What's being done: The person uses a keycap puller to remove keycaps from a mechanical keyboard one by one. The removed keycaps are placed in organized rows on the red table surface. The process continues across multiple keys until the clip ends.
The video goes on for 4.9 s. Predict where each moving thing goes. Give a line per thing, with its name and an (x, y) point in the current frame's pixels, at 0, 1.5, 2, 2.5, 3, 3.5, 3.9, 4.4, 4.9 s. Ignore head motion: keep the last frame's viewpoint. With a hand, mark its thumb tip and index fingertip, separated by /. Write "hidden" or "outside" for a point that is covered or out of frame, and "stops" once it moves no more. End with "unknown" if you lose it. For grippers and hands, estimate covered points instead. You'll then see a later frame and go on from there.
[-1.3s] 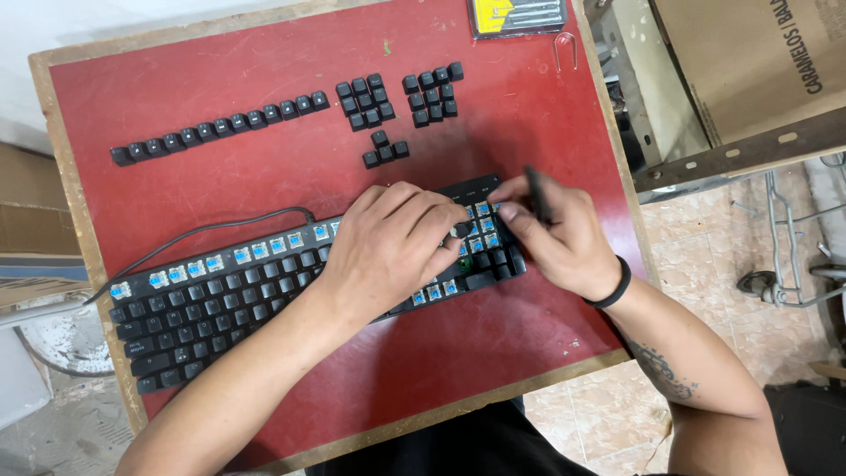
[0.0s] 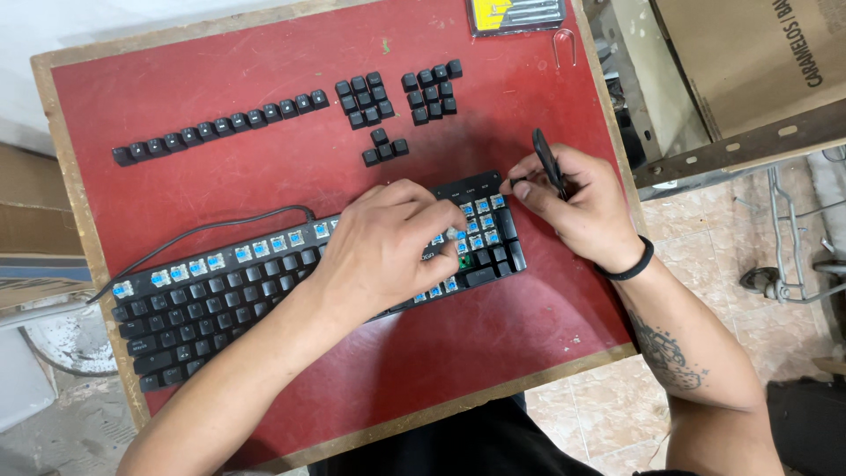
black wire keycap puller: (550, 167) (518, 188) (501, 117) (437, 128) (439, 104) (481, 108) (522, 200) (498, 264) (504, 307)
black keycap: (517, 184) (493, 197) (480, 129) (428, 139) (424, 129) stops
blue keyboard switch: (452, 234) (465, 262) stops
left hand: (453, 231)/(453, 225) (435, 227)/(424, 215) (433, 228)/(429, 213) (433, 229)/(429, 215) (432, 230)/(429, 214) (431, 230)/(426, 214) stops
right hand: (511, 185)/(508, 169) (485, 207)/(491, 187) (487, 142)/(483, 121) (447, 145)/(434, 128) (443, 135)/(450, 112) (495, 114)/(478, 118) (517, 220)/(509, 198) (494, 266)/(494, 256) (500, 280)/(473, 278)

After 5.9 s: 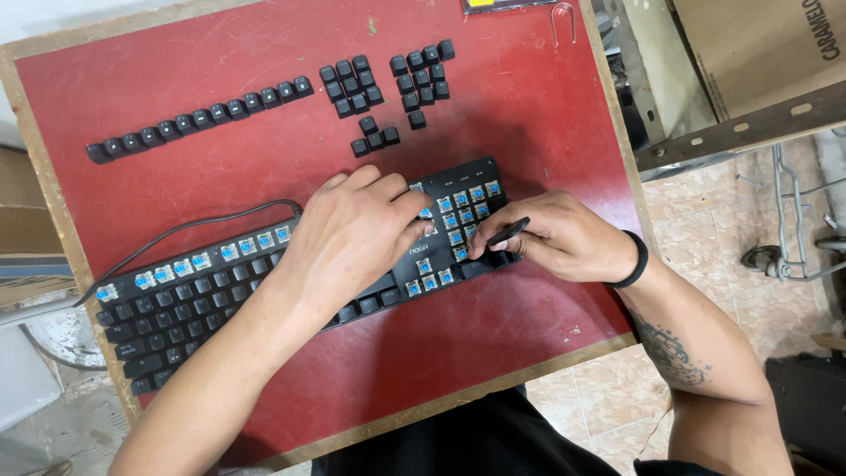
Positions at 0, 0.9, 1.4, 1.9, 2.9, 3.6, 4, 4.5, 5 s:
black wire keycap puller: (505, 235) (553, 185) (609, 197) (522, 212) (526, 198) (576, 165) (579, 165) (571, 164) (573, 170)
black keycap: hidden (482, 232) (475, 231) (479, 229) (488, 225) (524, 186) stops
blue keyboard switch: hidden hidden (464, 236) (477, 232) (480, 218) (480, 246) hidden hidden hidden
left hand: (424, 221)/(418, 210) (475, 255)/(466, 233) (476, 251)/(455, 241) (458, 228)/(452, 227) (479, 230)/(473, 222) (469, 243)/(470, 243) (471, 248)/(467, 247) (478, 236)/(465, 244) (480, 237)/(468, 240)
right hand: (493, 236)/(475, 241) (533, 201)/(523, 193) (572, 216)/(583, 213) (474, 248)/(477, 215) (487, 234)/(487, 211) (505, 198)/(512, 176) stops

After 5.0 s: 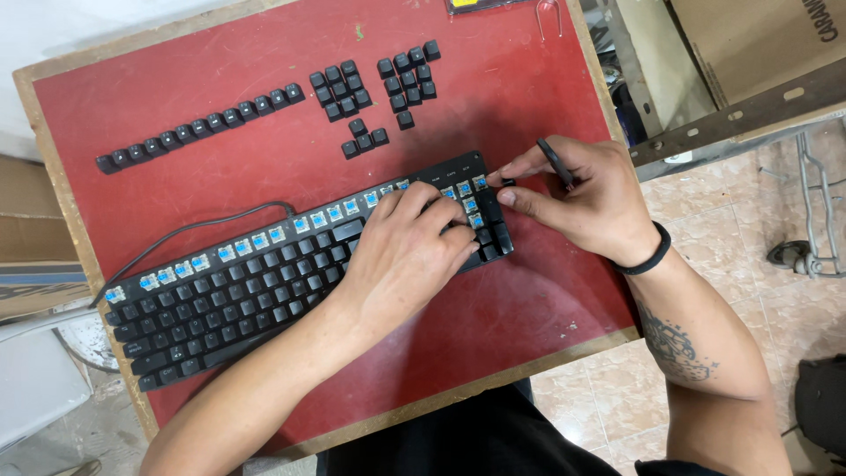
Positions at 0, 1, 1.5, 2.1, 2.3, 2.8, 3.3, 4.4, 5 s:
black wire keycap puller: (556, 165) (524, 174) (475, 106) (456, 80) (454, 78) (520, 76) (525, 187) (507, 248) (502, 241)
black keycap: (508, 182) (478, 183) (437, 126) (421, 115) stops
left hand: (471, 236)/(459, 239) (439, 229)/(415, 217) (417, 209)/(401, 205) (418, 208)/(408, 197) (418, 210)/(406, 196) (415, 209)/(401, 203) stops
right hand: (492, 193)/(501, 169) (481, 195)/(479, 170) (453, 142)/(446, 117) (447, 123)/(444, 95) (444, 120)/(443, 91) (523, 94)/(490, 94) (517, 198)/(512, 192) (502, 238)/(480, 249) (498, 241)/(480, 242)

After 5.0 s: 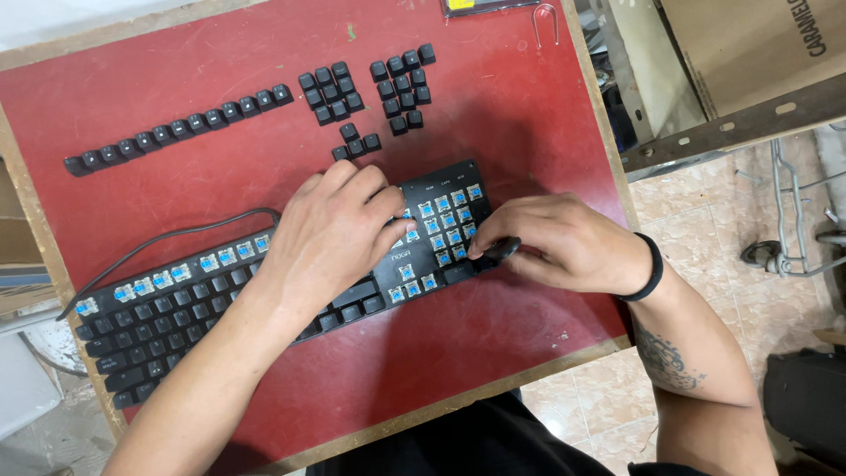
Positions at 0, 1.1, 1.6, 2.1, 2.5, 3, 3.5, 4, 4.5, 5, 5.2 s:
black wire keycap puller: (500, 251) (532, 192) (552, 205) (568, 218) (575, 220) (564, 179) (518, 205) (505, 216) (505, 214) (529, 177) (513, 215)
black keycap: hidden (471, 243) (469, 248) (476, 257) (481, 262) (480, 246) (479, 231) (468, 245) hidden hidden hidden
blue keyboard switch: hidden hidden hidden hidden (459, 259) (446, 248) (460, 241) (454, 241) (453, 238) stops
left hand: (407, 219)/(392, 212) (458, 265)/(454, 226) (467, 268)/(460, 230) (468, 277)/(466, 239) (466, 280)/(467, 246) (453, 257)/(461, 224) (449, 239)/(447, 233) (463, 260)/(440, 251) (457, 264)/(444, 261) (446, 248)/(459, 234) (451, 248)/(461, 236)
right hand: (495, 251)/(477, 252) (508, 213)/(496, 204) (505, 230)/(523, 216) (509, 252)/(556, 237) (527, 258)/(572, 241) (541, 212)/(541, 193) (474, 247)/(480, 224) (460, 258)/(469, 247) (466, 258)/(472, 245) (502, 200)/(481, 196) (473, 243)/(468, 203)

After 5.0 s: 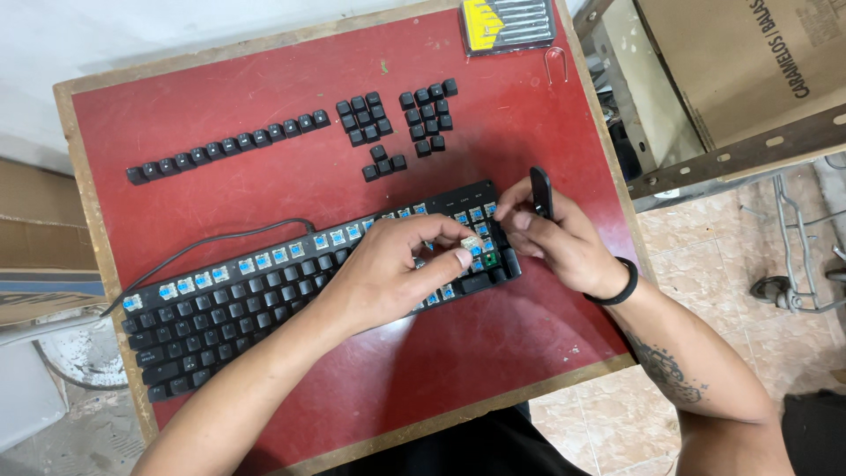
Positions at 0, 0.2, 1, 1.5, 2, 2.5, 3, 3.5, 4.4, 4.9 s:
black wire keycap puller: (542, 197) (527, 230) (514, 260) (504, 268) (509, 262) (511, 267) (505, 270) (509, 269) (557, 224) (557, 232)
left hand: (468, 255)/(478, 244) (471, 256)/(480, 247) (443, 245)/(443, 228) (444, 248)/(445, 230) (444, 250)/(444, 231) (445, 251)/(445, 232) (443, 252)/(444, 233) (443, 253)/(444, 234) (473, 253)/(476, 256) (475, 255)/(484, 255)
right hand: (517, 217)/(497, 214) (490, 255)/(486, 219) (518, 271)/(514, 249) (510, 271)/(517, 259) (505, 270)/(514, 256) (510, 273)/(511, 250) (494, 267)/(507, 255) (505, 273)/(515, 253) (533, 222)/(524, 203) (532, 228)/(524, 214)

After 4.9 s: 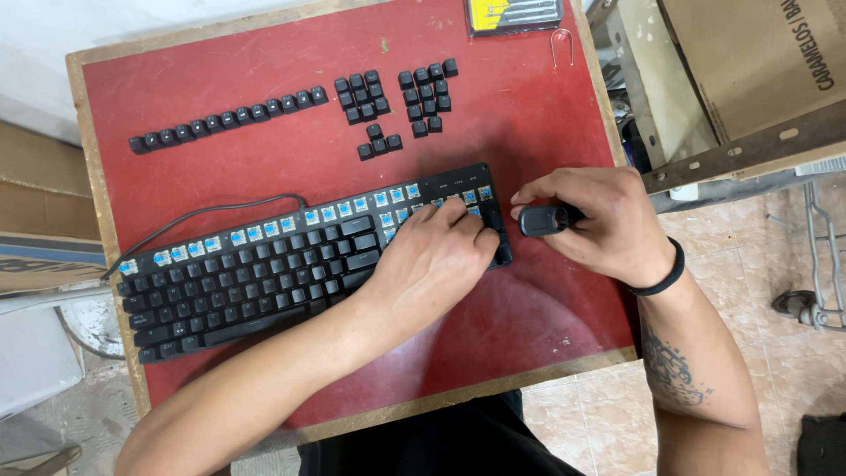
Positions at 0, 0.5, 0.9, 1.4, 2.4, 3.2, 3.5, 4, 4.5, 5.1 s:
black wire keycap puller: (549, 219) (557, 219) (563, 218) (571, 159) (572, 320) (549, 192) (491, 120) (516, 111) (473, 123) (469, 118)
black keycap: hidden hidden hidden hidden (532, 316) (520, 194) (500, 168) (469, 130) (450, 127) (450, 124)
left hand: (469, 243)/(478, 243) (487, 238)/(491, 243) (471, 206)/(485, 194) (485, 241)/(467, 199) (413, 242)/(411, 231) stops
right hand: (523, 215)/(516, 201) (526, 212)/(523, 200) (529, 204)/(527, 194) (542, 142)/(502, 141) (544, 323)/(542, 302) (520, 201)/(522, 187) (484, 134)/(481, 117) (495, 131)/(494, 113) (465, 136)/(468, 120) (459, 132)/(475, 121)

